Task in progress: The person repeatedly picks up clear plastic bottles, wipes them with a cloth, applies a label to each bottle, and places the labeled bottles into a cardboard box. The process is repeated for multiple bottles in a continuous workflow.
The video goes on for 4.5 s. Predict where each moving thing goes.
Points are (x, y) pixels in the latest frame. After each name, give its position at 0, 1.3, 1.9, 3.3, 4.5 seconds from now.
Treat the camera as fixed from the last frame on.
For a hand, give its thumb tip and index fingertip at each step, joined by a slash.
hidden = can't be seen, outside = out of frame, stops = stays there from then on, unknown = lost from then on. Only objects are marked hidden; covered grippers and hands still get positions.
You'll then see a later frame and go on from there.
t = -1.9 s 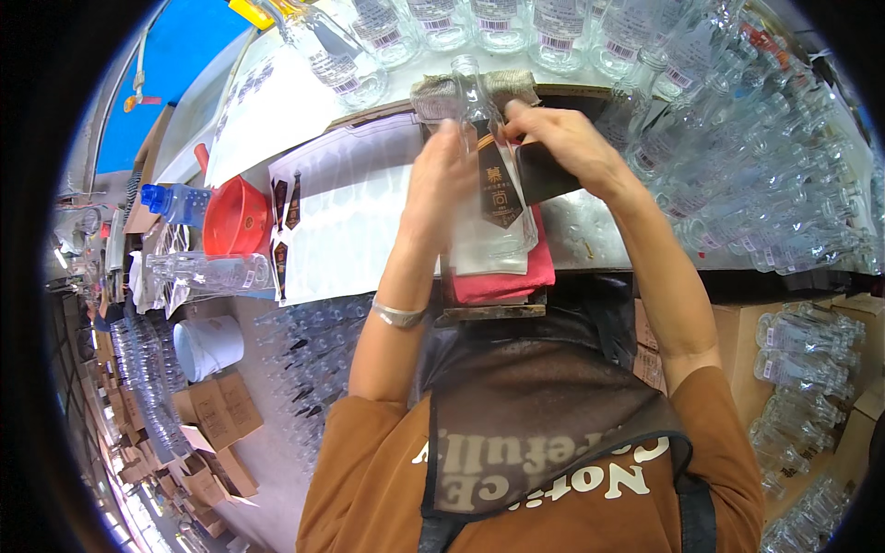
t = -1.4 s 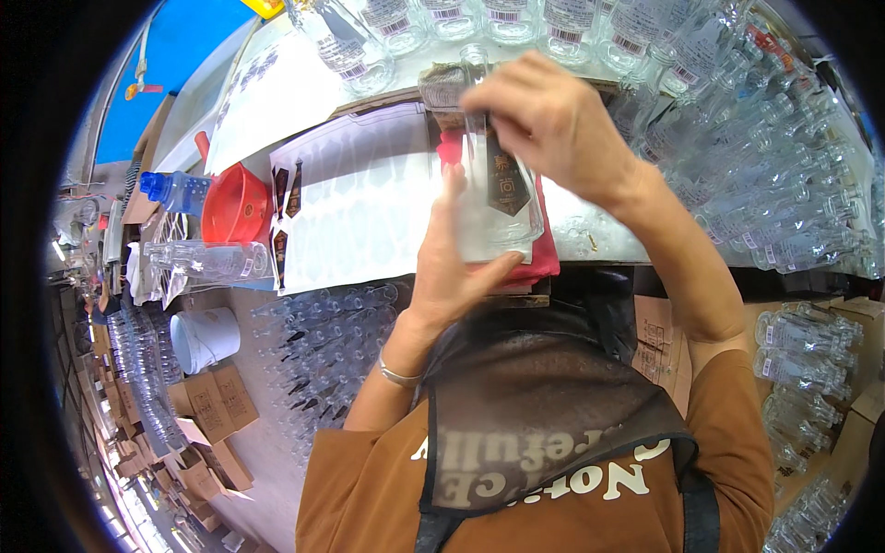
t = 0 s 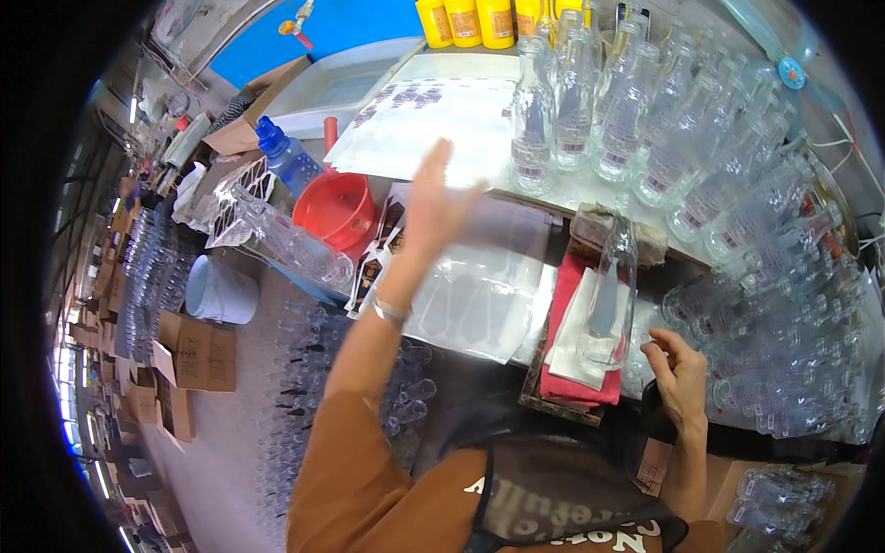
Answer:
black squeegee card: (651, 401) (651, 416) hidden (625, 377) (659, 276)
clear barcode label: hidden (438, 163) (511, 233) (605, 306) (610, 307)
left hand: (482, 188)/(446, 143) (459, 195)/(448, 175) (505, 237)/(512, 230) (600, 317)/(614, 277) (603, 319)/(610, 269)
right hand: (649, 349)/(654, 333) (653, 366)/(659, 349) (607, 368)/(628, 325) (621, 313)/(622, 293) (660, 275)/(666, 253)

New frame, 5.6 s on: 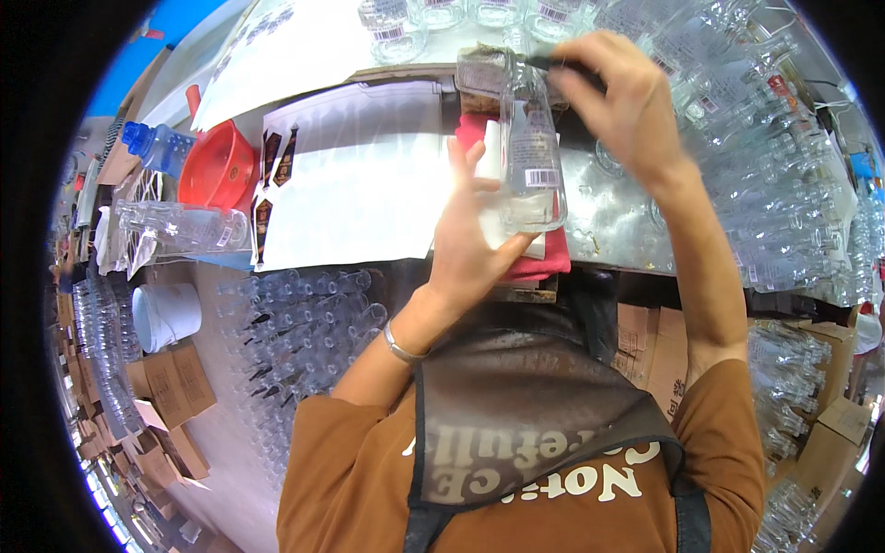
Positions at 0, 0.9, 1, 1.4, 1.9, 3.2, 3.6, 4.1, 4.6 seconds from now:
clear bottle: (530, 152) (515, 149) (517, 146) (517, 151) (515, 182) (758, 400) (761, 401) hidden hidden
clear bottle: hidden hidden hidden hidden hidden (715, 461) (717, 463) (755, 411) (519, 145)
black squeegee card: (570, 69) (564, 115) (545, 112) (553, 266) (576, 186) (761, 419) (743, 463) (764, 452) (585, 269)
clear barcode label: (535, 158) (512, 159) (516, 159) (516, 162) hidden (750, 396) (750, 395) hidden hidden
left hand: (532, 234)/(478, 147) (502, 235)/(457, 142) (502, 235)/(458, 142) (474, 165)/(442, 114) (518, 174)/(504, 118) (639, 287)/(652, 244) (627, 286)/(641, 243) (636, 331)/(668, 279) (518, 162)/(498, 120)
right hand: (550, 96)/(545, 73) (572, 124)/(573, 97) (544, 121)/(539, 88) (567, 269)/(550, 242) (553, 111)/(564, 84) (787, 401)/(790, 407) (761, 449)/(764, 455) (790, 403)/(801, 396) (556, 189)/(560, 143)

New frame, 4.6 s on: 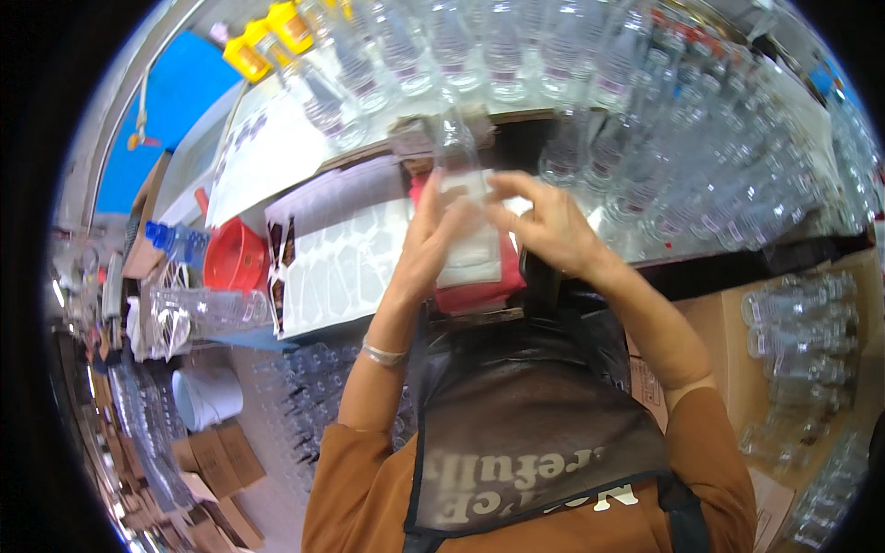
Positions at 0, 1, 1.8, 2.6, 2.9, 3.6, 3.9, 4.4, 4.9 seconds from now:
black squeegee card: (541, 276) hidden hidden (548, 250) (529, 260) (535, 268) stops
black tie-shaped label: (289, 243) (291, 254) (321, 292) (448, 187) (455, 192) (461, 195) stops
left hand: (458, 201)/(442, 171) (341, 243)/(304, 238) (324, 311)/(327, 306) (460, 216)/(453, 204) (464, 192)/(450, 146) (465, 234)/(425, 185) (456, 221)/(433, 189) stops
right hand: (489, 213)/(489, 174) (552, 237)/(546, 224) (575, 239)/(568, 229) (511, 197)/(509, 181) (473, 216)/(481, 170) (488, 219)/(485, 187) (480, 211)/(481, 187) stops

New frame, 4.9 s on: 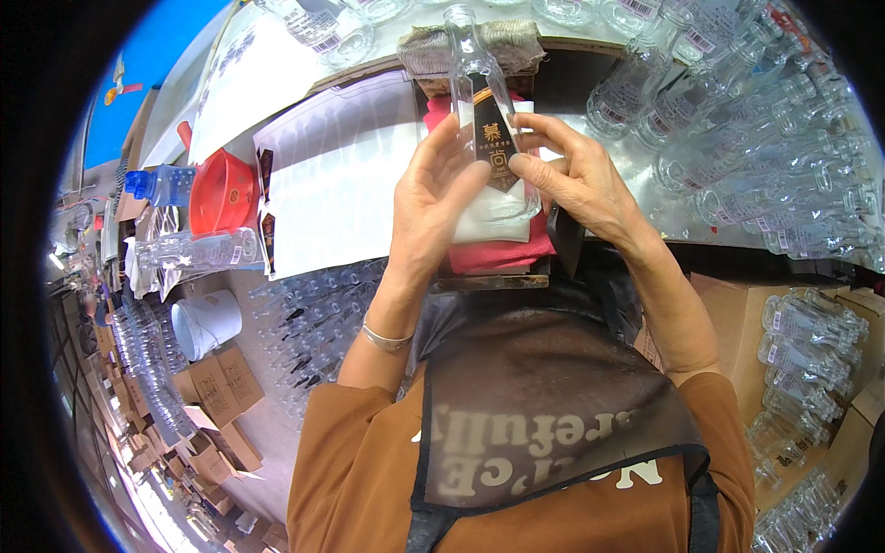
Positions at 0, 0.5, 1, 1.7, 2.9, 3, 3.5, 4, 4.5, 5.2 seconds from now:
black squeegee card: (564, 238) (563, 237) (581, 195) (509, 28) (531, 93) (530, 206) (576, 223) (508, 99) (561, 72) (552, 133)
left hand: (486, 168)/(454, 118) (491, 131)/(471, 72) (491, 131)/(472, 72) (499, 136)/(433, 61) (488, 202)/(418, 112) (498, 224)/(435, 124) (500, 227)/(457, 135) (506, 223)/(457, 131) (466, 60)/(467, 98) (456, 57)/(495, 86)
right hand: (515, 162)/(516, 125) (515, 166)/(517, 126) (571, 120)/(546, 125) (506, 39)/(483, 10) (522, 100)/(503, 78) (553, 196)/(529, 177) (593, 220)/(565, 201) (517, 101)/(497, 71) (579, 43)/(557, 26) (478, 66)/(496, 108)

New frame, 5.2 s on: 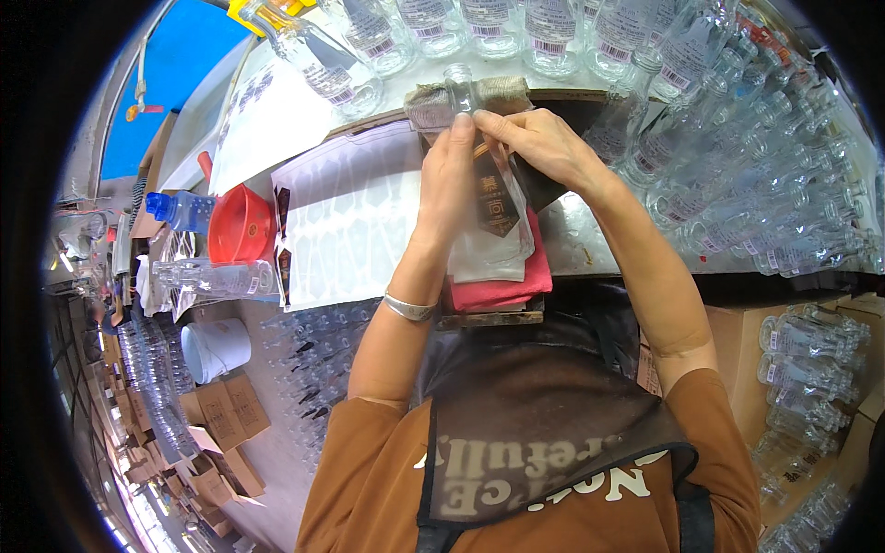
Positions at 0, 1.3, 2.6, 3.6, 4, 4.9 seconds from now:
black squeegee card: (542, 180) (557, 158) (527, 262) (611, 281) (607, 278) hidden
clear barcode label: hidden hidden hidden (250, 90) (261, 106) (264, 153)
left hand: (455, 113)/(491, 138) (431, 138)/(459, 132) (510, 258)/(443, 181) (296, 114)/(257, 108) (302, 106)/(275, 105) (271, 167)/(270, 159)
right hand: (474, 121)/(492, 158) (538, 120)/(526, 116) (545, 257)/(526, 241) (584, 224)/(585, 201) (585, 217)/(587, 196) (575, 242)/(573, 198)

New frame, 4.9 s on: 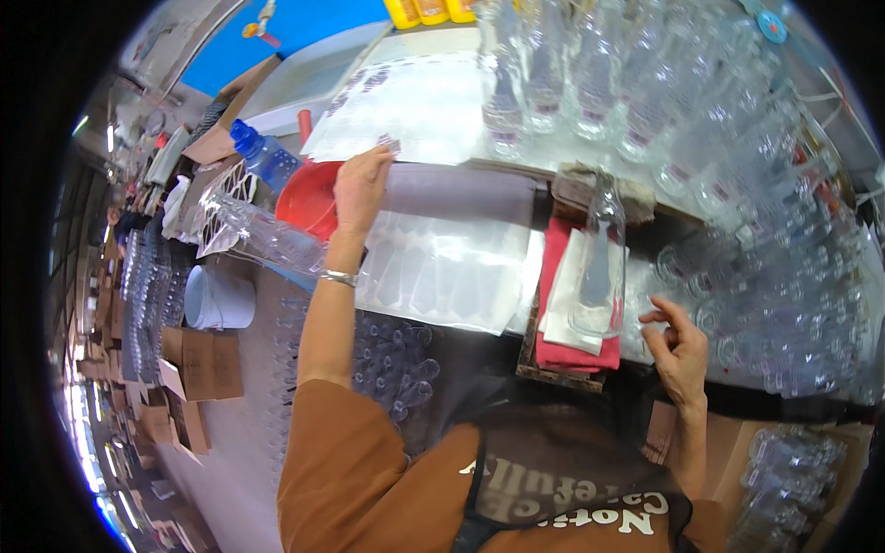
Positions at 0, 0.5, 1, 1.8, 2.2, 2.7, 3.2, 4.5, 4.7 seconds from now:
black squeegee card: hidden hidden hidden (626, 352) (654, 307) (631, 240) (580, 263) (628, 300) (631, 243)
clear barcode label: (387, 144) (585, 207) (611, 273) (606, 275) (610, 277) (606, 277) hidden (595, 270) (607, 277)
left hand: (384, 160)/(385, 152) (571, 270)/(580, 218) (591, 287)/(606, 248) (592, 284)/(604, 239) (591, 286)/(602, 240) (591, 284)/(583, 214) (593, 327)/(554, 232) (569, 332)/(552, 246) (582, 333)/(561, 248)
right hand: (643, 331)/(651, 296) (601, 335)/(622, 283) (600, 333)/(620, 279) (608, 290)/(617, 257) (671, 257)/(648, 261) (640, 238)/(638, 204) (597, 228)/(591, 209) (631, 300)/(632, 279) (637, 251)/(636, 228)

